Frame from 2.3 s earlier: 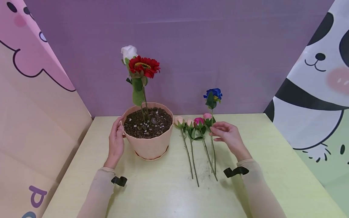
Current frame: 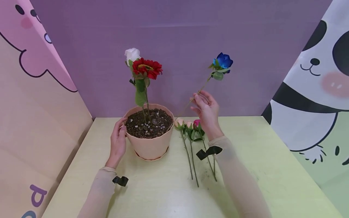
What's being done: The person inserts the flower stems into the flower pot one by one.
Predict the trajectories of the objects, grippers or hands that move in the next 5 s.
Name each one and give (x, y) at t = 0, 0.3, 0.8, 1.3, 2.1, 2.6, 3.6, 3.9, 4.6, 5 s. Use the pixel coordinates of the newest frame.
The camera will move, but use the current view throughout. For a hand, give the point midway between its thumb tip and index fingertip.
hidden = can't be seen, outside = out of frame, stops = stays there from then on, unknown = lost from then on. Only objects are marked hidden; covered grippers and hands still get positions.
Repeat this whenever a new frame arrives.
blue rose: (201, 90) (192, 87) (172, 85) (161, 86) (154, 90) (155, 89) (149, 93) (149, 92) (153, 88) (153, 88)
right hand: (203, 94) (192, 93) (176, 93) (167, 97) (162, 103) (163, 102) (160, 106) (161, 106) (166, 102) (173, 101)

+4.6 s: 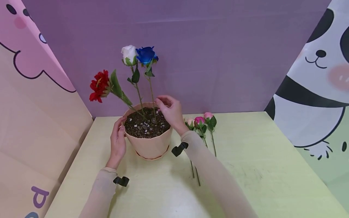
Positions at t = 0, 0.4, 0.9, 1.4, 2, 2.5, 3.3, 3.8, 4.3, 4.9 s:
light pink rose: (213, 139) (213, 139) (213, 139) (213, 139) (213, 139) (213, 142) (223, 117) (222, 111) (223, 105) (215, 91)
right hand: (164, 100) (172, 99) (187, 107) (206, 122) (220, 133) (217, 140) (225, 120) (226, 115) (223, 111) (213, 97)

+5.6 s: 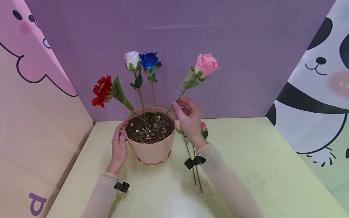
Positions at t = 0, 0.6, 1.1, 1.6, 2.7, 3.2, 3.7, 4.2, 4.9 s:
light pink rose: (181, 96) (161, 96) (149, 97) stops
magenta rose: (206, 137) (206, 137) (206, 137) (206, 137) (206, 137) (206, 137) (206, 137) (206, 137) (205, 155)
right hand: (182, 103) (165, 105) (157, 107) (158, 109) (162, 109) (180, 110) (206, 118) (214, 138) (211, 145)

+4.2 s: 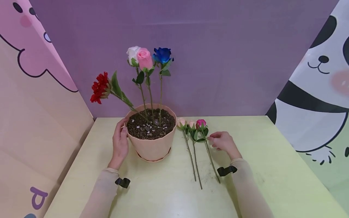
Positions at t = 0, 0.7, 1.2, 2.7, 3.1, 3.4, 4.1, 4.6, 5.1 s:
magenta rose: (208, 147) (209, 149) (209, 141) (208, 117) (208, 108) (205, 103) (189, 93) (166, 98) (160, 94)
right hand: (214, 136) (211, 143) (214, 137) (215, 116) (213, 109) (210, 103) (192, 98) (171, 102) (165, 100)

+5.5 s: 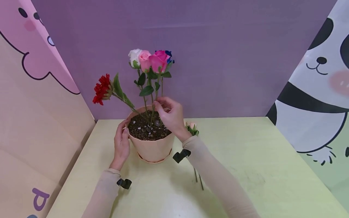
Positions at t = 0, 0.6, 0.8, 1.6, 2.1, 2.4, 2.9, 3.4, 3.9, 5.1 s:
magenta rose: (156, 96) (145, 100) stops
peach rose: (200, 179) (200, 179) (200, 179) (200, 179) (200, 179) (200, 179) (200, 179) (200, 179) (200, 179) (196, 153)
right hand: (162, 103) (155, 106) (154, 106) (154, 108) (153, 108) (154, 107) (164, 108) (179, 113) (199, 123) (200, 144)

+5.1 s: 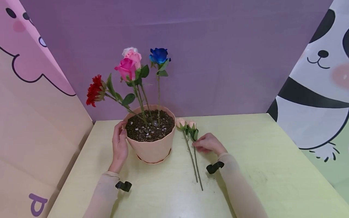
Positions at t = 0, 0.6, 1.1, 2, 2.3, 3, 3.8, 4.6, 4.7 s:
peach rose: (195, 153) (200, 150) (203, 139) (207, 123) (207, 118) (204, 110) (202, 95) (179, 96) (175, 97)
right hand: (199, 143) (203, 141) (206, 130) (213, 116) (213, 114) (210, 107) (208, 95) (186, 96) (182, 97)

